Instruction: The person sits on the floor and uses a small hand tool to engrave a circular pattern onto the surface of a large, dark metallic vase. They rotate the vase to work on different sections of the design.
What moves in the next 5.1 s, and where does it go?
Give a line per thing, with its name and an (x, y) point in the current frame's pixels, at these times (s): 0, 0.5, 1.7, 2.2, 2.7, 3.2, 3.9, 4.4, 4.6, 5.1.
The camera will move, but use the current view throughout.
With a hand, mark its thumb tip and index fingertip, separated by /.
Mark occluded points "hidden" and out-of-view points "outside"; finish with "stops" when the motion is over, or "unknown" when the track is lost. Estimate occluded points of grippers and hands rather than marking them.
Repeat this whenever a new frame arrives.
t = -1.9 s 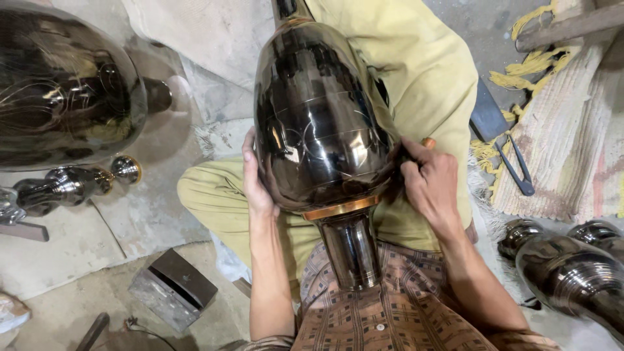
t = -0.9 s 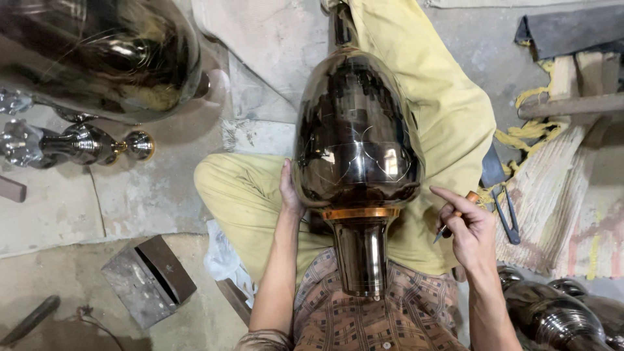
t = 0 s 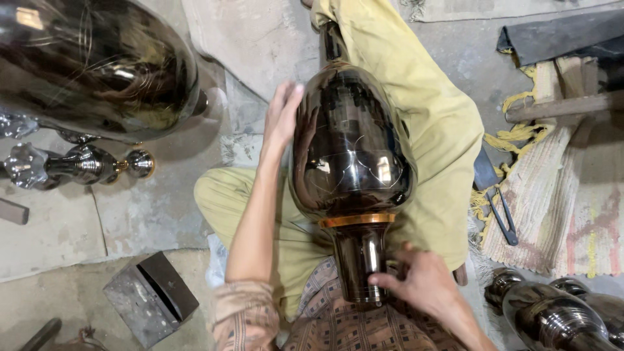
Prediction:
large dark metallic vase with copper rings: (351, 144) (349, 140) (355, 142) (368, 141) (388, 153) (386, 168) (381, 169) stops
orange-handled engraving tool: (404, 255) (391, 258) hidden hidden hidden (440, 267) (458, 204) (458, 209) (454, 212) (446, 216)
left hand: (298, 88)/(290, 80) (343, 52)/(334, 70) (336, 12)/outside (359, 17)/outside (367, 55)/(353, 1) (361, 109)/(360, 50) (362, 114)/(354, 64) (362, 116)/(353, 65) stops
right hand: (368, 282)/(389, 251) (360, 289)/(367, 264) (347, 280)/(355, 235) (346, 277)/(352, 244) (377, 289)/(389, 243) (423, 295)/(436, 271) (421, 196)/(432, 184) (417, 196)/(427, 192) (412, 200)/(419, 200) (405, 205)/(415, 206)

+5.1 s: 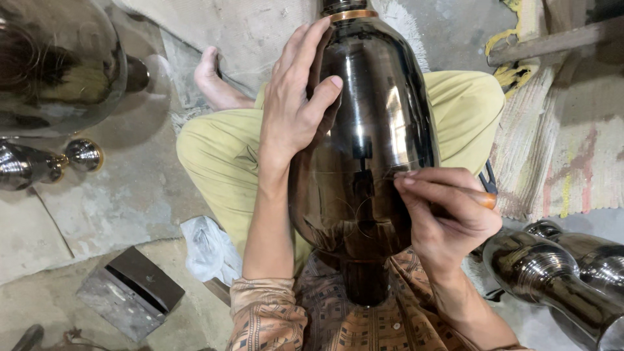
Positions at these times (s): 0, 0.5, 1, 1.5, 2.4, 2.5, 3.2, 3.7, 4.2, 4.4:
orange-handled engraving tool: (445, 189) (439, 197) (432, 201) (431, 201) (430, 114) (428, 111) (435, 113) (443, 117) (448, 122) (449, 123)
left hand: (337, 84)/(321, 20) (340, 81)/(321, 25) (338, 84)/(318, 24) (339, 83)/(320, 22) (325, 76)/(316, 21) stops
right hand: (398, 181)/(410, 182) (394, 187)/(404, 190) (388, 194)/(395, 197) (386, 195)/(393, 199) (398, 143)/(400, 136) (398, 143)/(399, 139) (403, 145)/(406, 144) (412, 149)/(416, 147) (416, 151)/(423, 150) (416, 149)/(422, 148)

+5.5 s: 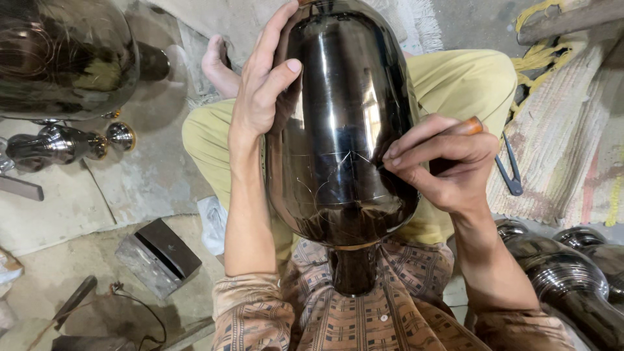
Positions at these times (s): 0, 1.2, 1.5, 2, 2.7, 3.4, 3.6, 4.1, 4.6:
large dark metallic vase with copper rings: (341, 125) (347, 131) (350, 129) (333, 120) (271, 179) (278, 184) (279, 187) (345, 164) (351, 191)
orange-handled engraving tool: (434, 143) (477, 180) (432, 244) (446, 209) (475, 137) (478, 198) (503, 172) outside (494, 179)
left hand: (293, 68)/(292, 5) (293, 69)/(294, 9) outside outside (16, 193)/(20, 139) (109, 220)/(126, 197) (107, 222)/(117, 207) (262, 239)/(271, 232) (268, 189)/(270, 143)
right hand: (395, 160)/(399, 162) (461, 192)/(465, 187) (393, 260)/(408, 240) (342, 266)/(355, 219) (458, 203)/(464, 171) (455, 183)/(461, 175) (471, 154)/(462, 187) outside (499, 165)/(467, 169)

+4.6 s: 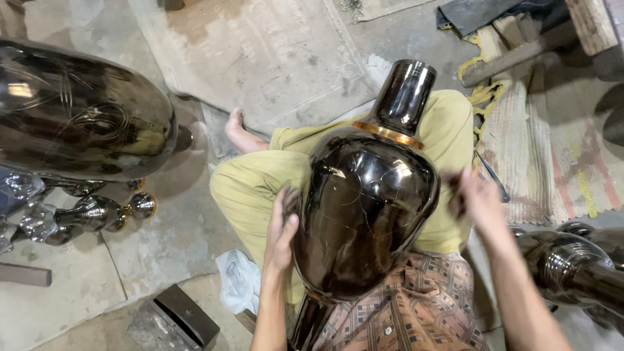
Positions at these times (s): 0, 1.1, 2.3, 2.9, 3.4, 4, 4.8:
large dark metallic vase with copper rings: (363, 210) (341, 185) (333, 161) stops
orange-handled engraving tool: (466, 181) (426, 132) (396, 93) (391, 104) (343, 104) (342, 110) (339, 110)
left hand: (297, 217)/(288, 187) (273, 190)/(277, 192) (280, 127)/(255, 109) (275, 124)/(266, 99) (274, 123)/(261, 100) (278, 126)/(263, 99) (278, 127)/(263, 98)
right hand: (465, 168)/(444, 181) (395, 141)/(394, 116) (365, 107)/(374, 79) (374, 124)/(365, 92) (322, 130)/(312, 119) (320, 133)/(314, 128) (318, 134)/(311, 129)

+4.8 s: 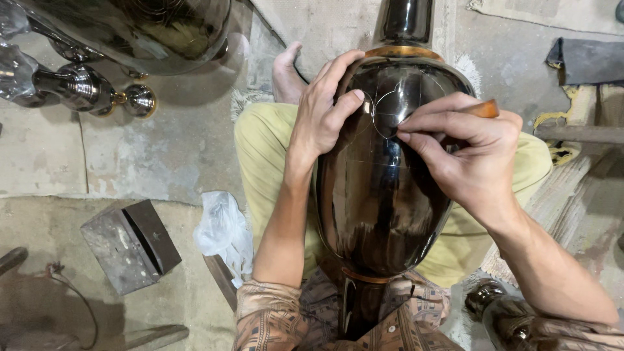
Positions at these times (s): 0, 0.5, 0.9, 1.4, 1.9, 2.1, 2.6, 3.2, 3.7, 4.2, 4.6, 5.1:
large dark metallic vase with copper rings: (390, 164) (388, 165) (389, 165) (388, 166) (390, 167) (390, 166) (389, 167) (393, 167) (403, 170) stops
orange-handled engraving tool: (450, 120) (448, 121) (450, 122) (451, 127) (454, 132) (457, 133) (460, 140) (463, 146) (495, 174) (497, 175) (496, 176) (495, 182)
left hand: (358, 96)/(357, 53) (357, 98)/(356, 54) (358, 98)/(357, 55) (355, 100)/(356, 56) (356, 100)/(358, 58) (356, 101)/(358, 58) (356, 101)/(359, 58) (354, 100)/(360, 60) (365, 107)/(368, 64) stops
right hand: (406, 131)/(406, 123) (405, 134)/(404, 130) (408, 140)/(406, 136) (410, 143)/(410, 141) (415, 148)/(413, 147) (421, 154)/(419, 153) (421, 161)/(422, 160) (431, 162)/(431, 162) (459, 162)/(471, 158) (457, 161)/(468, 159) (458, 163)/(468, 161) (454, 166)/(465, 169)

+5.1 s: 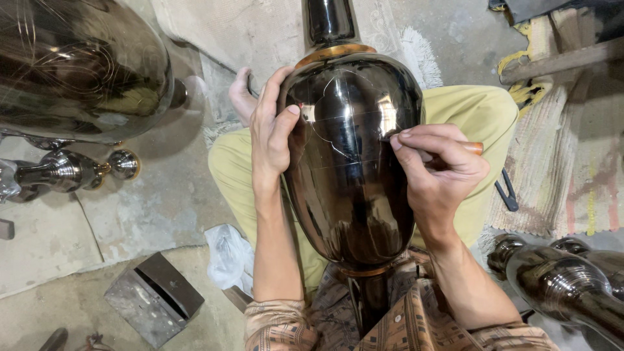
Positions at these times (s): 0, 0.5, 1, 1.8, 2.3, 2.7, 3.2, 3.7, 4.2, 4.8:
orange-handled engraving tool: (436, 142) (435, 143) (430, 153) (433, 151) (427, 160) (419, 168) (469, 138) (448, 137) (458, 128) (394, 101)
left hand: (294, 110)/(290, 72) (293, 110)/(288, 68) (294, 108)/(286, 68) (295, 106)/(286, 67) (296, 107)/(286, 66) (297, 108)/(287, 67) (283, 99)/(282, 75) (252, 113)/(279, 94) (270, 90)/(276, 60) (291, 87)/(293, 54)
right hand: (395, 140)/(404, 139) (397, 140)/(405, 138) (388, 149)/(397, 147) (396, 143)/(405, 141) (386, 155)/(394, 156) (377, 163)/(384, 166) (481, 104)/(462, 110) (421, 133)/(426, 115) (428, 137)/(434, 104) (358, 119)/(357, 112)

